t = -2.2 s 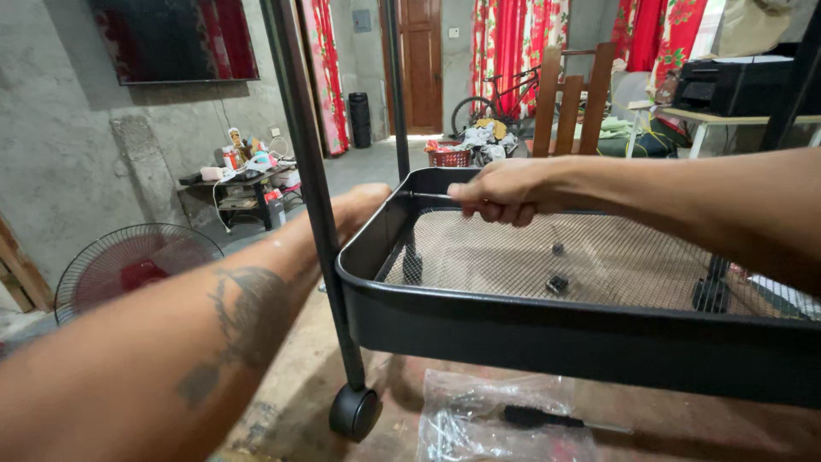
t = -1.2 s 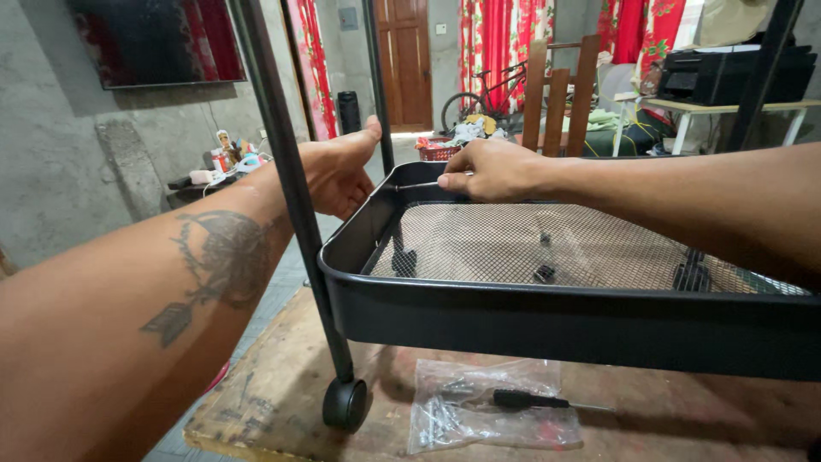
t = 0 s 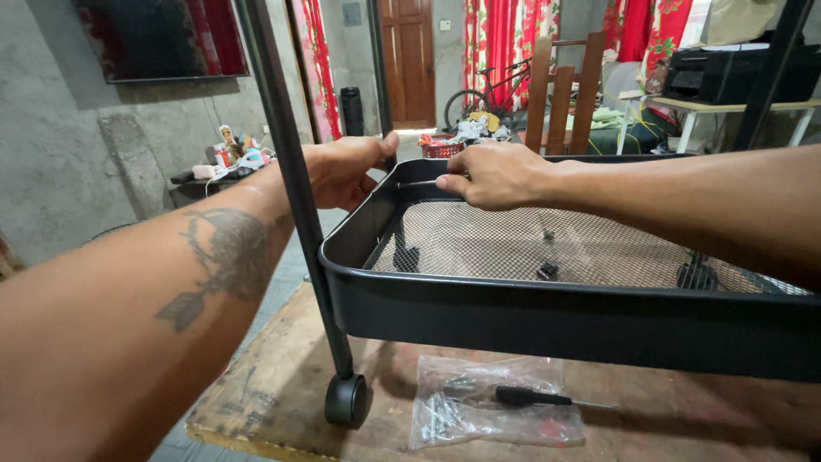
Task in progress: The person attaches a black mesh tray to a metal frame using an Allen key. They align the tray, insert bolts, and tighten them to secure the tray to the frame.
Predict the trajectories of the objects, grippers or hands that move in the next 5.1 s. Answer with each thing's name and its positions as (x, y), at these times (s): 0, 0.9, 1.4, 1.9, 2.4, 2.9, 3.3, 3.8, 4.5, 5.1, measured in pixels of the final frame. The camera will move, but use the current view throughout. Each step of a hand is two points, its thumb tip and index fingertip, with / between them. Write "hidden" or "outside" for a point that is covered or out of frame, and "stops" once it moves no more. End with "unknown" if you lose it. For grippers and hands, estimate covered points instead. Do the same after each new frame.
left hand: (394, 131)/(401, 173) (390, 150)/(384, 173) (389, 159)/(391, 177) (381, 171)/(378, 178) (377, 167)/(375, 170) (383, 148)/(384, 160) (389, 144)/(383, 152) (385, 152)/(378, 156) (388, 158)/(382, 166) (384, 156)/(385, 187)
right hand: (440, 184)/(452, 180) (433, 180)/(457, 201) (432, 177)/(454, 211) (433, 177)/(459, 211) (436, 179)/(460, 212) (435, 178)/(460, 212) (435, 178)/(463, 211) (434, 179)/(464, 212) (435, 180)/(463, 211) (431, 190)/(453, 199)

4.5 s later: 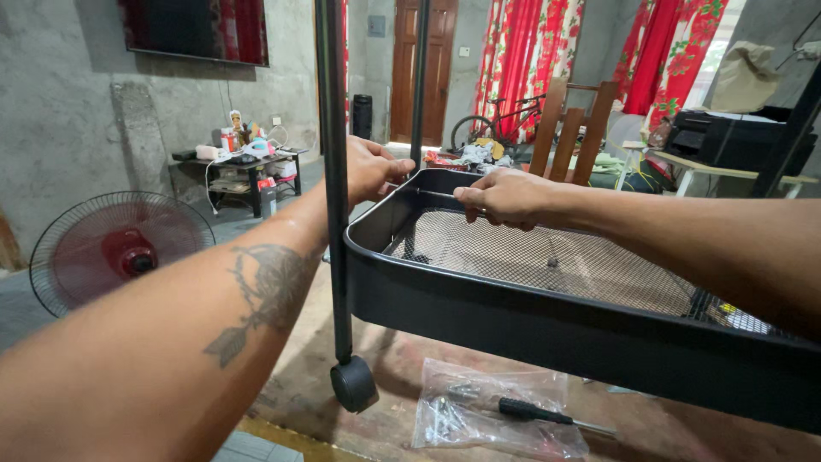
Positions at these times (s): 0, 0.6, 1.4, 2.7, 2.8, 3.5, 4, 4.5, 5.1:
screwdriver with red and black handle: (450, 196) (445, 197) (444, 195) (450, 195) (447, 196) (487, 177) (519, 191) (498, 156) (486, 161)
left hand: (409, 163)/(401, 170) (405, 160)/(402, 191) (404, 185)/(424, 201) (405, 206)/(420, 205) (403, 212)/(416, 210) (343, 288)/(342, 282) (376, 206)/(376, 223) (392, 179)/(393, 187) (389, 196)/(382, 196)
right hand: (454, 191)/(475, 224) (448, 200)/(467, 211) (450, 195)/(465, 206) (452, 198)/(475, 215) (452, 198)/(473, 214) (492, 186)/(509, 202) (497, 222)/(495, 219) (481, 183)/(488, 193) (464, 177)/(480, 190)

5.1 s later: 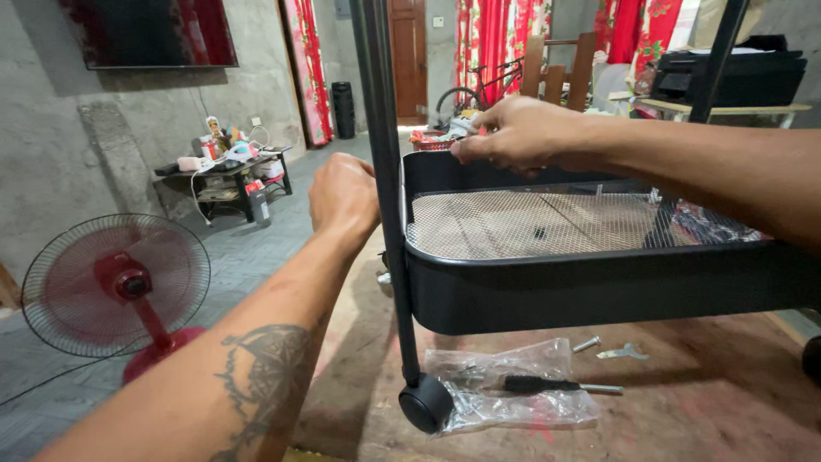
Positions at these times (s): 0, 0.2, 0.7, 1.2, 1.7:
screwdriver with red and black handle: (475, 132) (460, 152) (449, 174) stops
left hand: (380, 181)/(372, 182) (390, 171)/(371, 189) (384, 181)/(372, 188) (387, 181)/(382, 188) (383, 163)/(364, 167)
right hand: (454, 152)/(472, 163) (463, 165)/(463, 176) (450, 185)/(443, 178) stops

